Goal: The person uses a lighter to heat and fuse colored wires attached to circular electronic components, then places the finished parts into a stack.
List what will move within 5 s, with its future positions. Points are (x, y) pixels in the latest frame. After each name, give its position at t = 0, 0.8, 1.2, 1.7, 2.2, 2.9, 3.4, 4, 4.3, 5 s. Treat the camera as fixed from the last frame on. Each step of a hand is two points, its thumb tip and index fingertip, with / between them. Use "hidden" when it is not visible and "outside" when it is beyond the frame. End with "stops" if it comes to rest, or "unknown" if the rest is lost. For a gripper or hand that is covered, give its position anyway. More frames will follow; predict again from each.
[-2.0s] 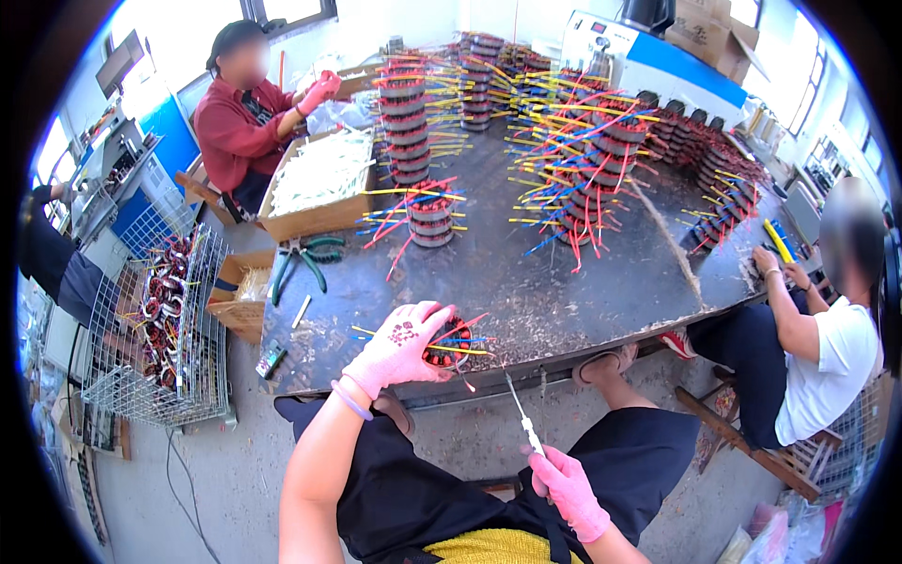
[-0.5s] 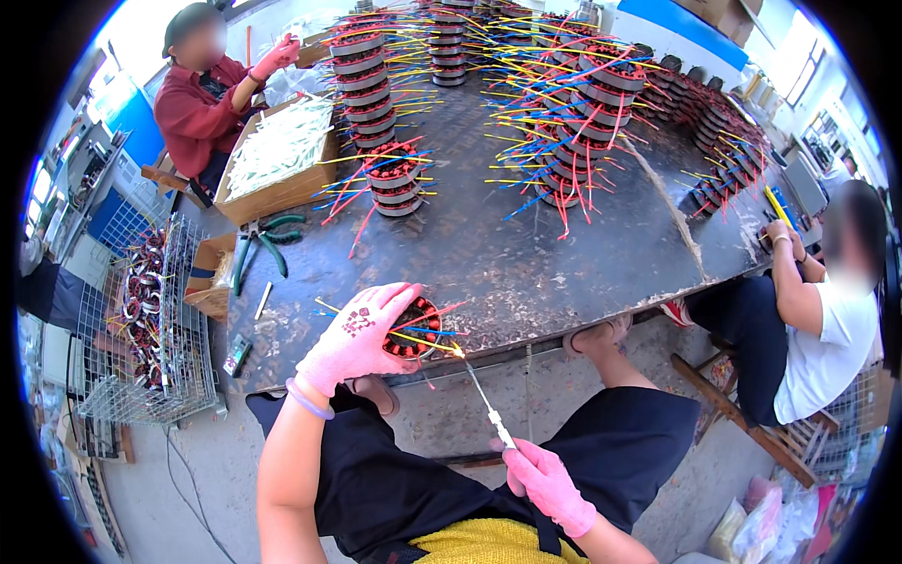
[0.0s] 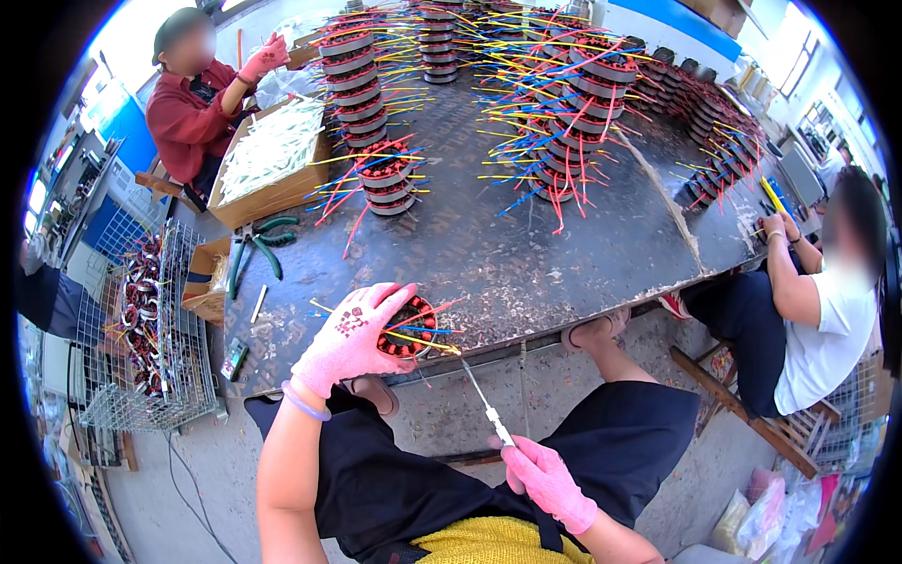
left hand: (405, 364)/(414, 288) (388, 368)/(395, 286) (392, 367)/(396, 287) (393, 367)/(397, 286) (404, 367)/(407, 290) unknown

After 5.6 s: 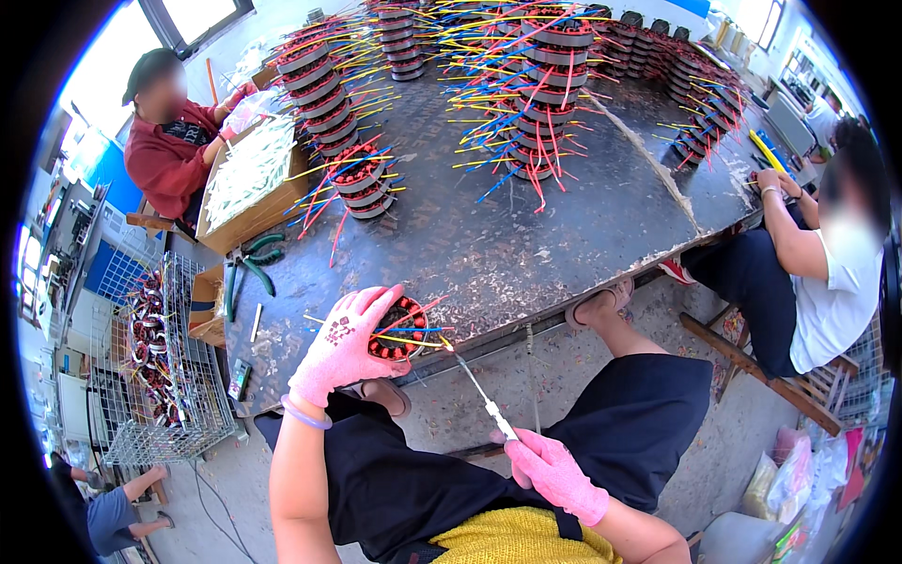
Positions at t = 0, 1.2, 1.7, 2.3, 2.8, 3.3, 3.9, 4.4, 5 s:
right hand: (510, 444)/(492, 438) (511, 444)/(493, 437) (510, 445)/(493, 437) (511, 445)/(494, 437) (512, 445)/(492, 438) (508, 444)/(490, 438) (500, 440)/(496, 456) stops

